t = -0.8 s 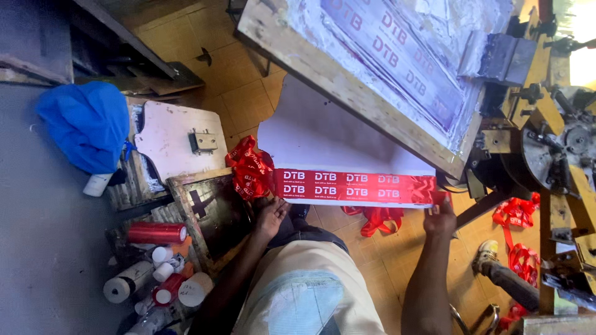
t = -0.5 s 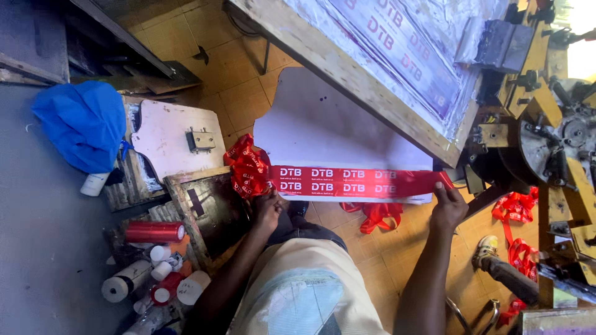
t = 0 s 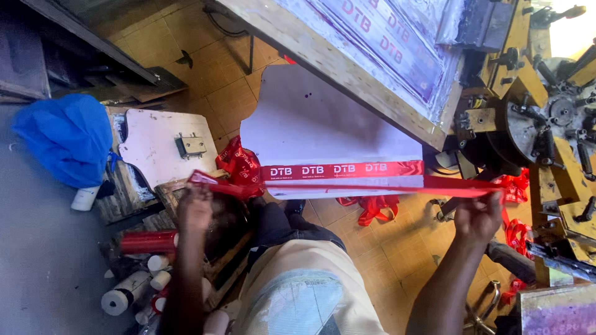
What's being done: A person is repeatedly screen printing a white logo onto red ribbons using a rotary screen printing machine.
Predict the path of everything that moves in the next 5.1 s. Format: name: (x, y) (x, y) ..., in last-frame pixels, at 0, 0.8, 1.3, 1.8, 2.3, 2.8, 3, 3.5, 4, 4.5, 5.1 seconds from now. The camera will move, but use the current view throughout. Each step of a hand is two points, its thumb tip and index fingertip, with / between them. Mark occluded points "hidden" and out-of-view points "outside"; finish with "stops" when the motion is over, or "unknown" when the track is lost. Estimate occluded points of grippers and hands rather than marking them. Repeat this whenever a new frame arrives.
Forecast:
red printed satin ribbon: (343, 190) (293, 183) (290, 179) (288, 173) (290, 169) (291, 163) (290, 163) (304, 149) (301, 106) stops
left hand: (191, 184)/(194, 178) (139, 191)/(139, 194) (138, 193)/(139, 193) (137, 191)/(138, 191) (137, 186)/(137, 187) (140, 185)/(140, 186) (140, 185)/(139, 186) (245, 187)/(244, 180) (254, 183)/(252, 178) (243, 164)/(253, 173) (269, 170)/(267, 174)
right hand: (497, 192)/(496, 187) (433, 183)/(435, 188) (426, 181)/(430, 186) (424, 179)/(430, 187) (422, 177)/(428, 184) (423, 174)/(430, 185) (423, 176)/(432, 186) (360, 180)/(368, 179) (415, 173)/(422, 172) (426, 158)/(412, 159) (439, 174)/(441, 181)

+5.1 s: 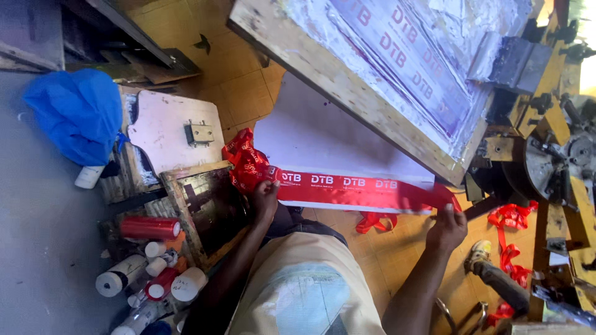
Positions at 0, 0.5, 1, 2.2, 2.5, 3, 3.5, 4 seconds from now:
red printed satin ribbon: (354, 183) (352, 197) (307, 183) (296, 181) stops
left hand: (279, 180)/(277, 183) (216, 174)/(213, 168) (151, 167)/(151, 169) (151, 178)/(154, 176) (166, 184)/(159, 172) (158, 166)/(154, 171) stops
right hand: (452, 205)/(453, 212) (505, 226)/(510, 220) (440, 210)/(440, 200) (435, 190)/(440, 197) (439, 190)/(443, 202) stops

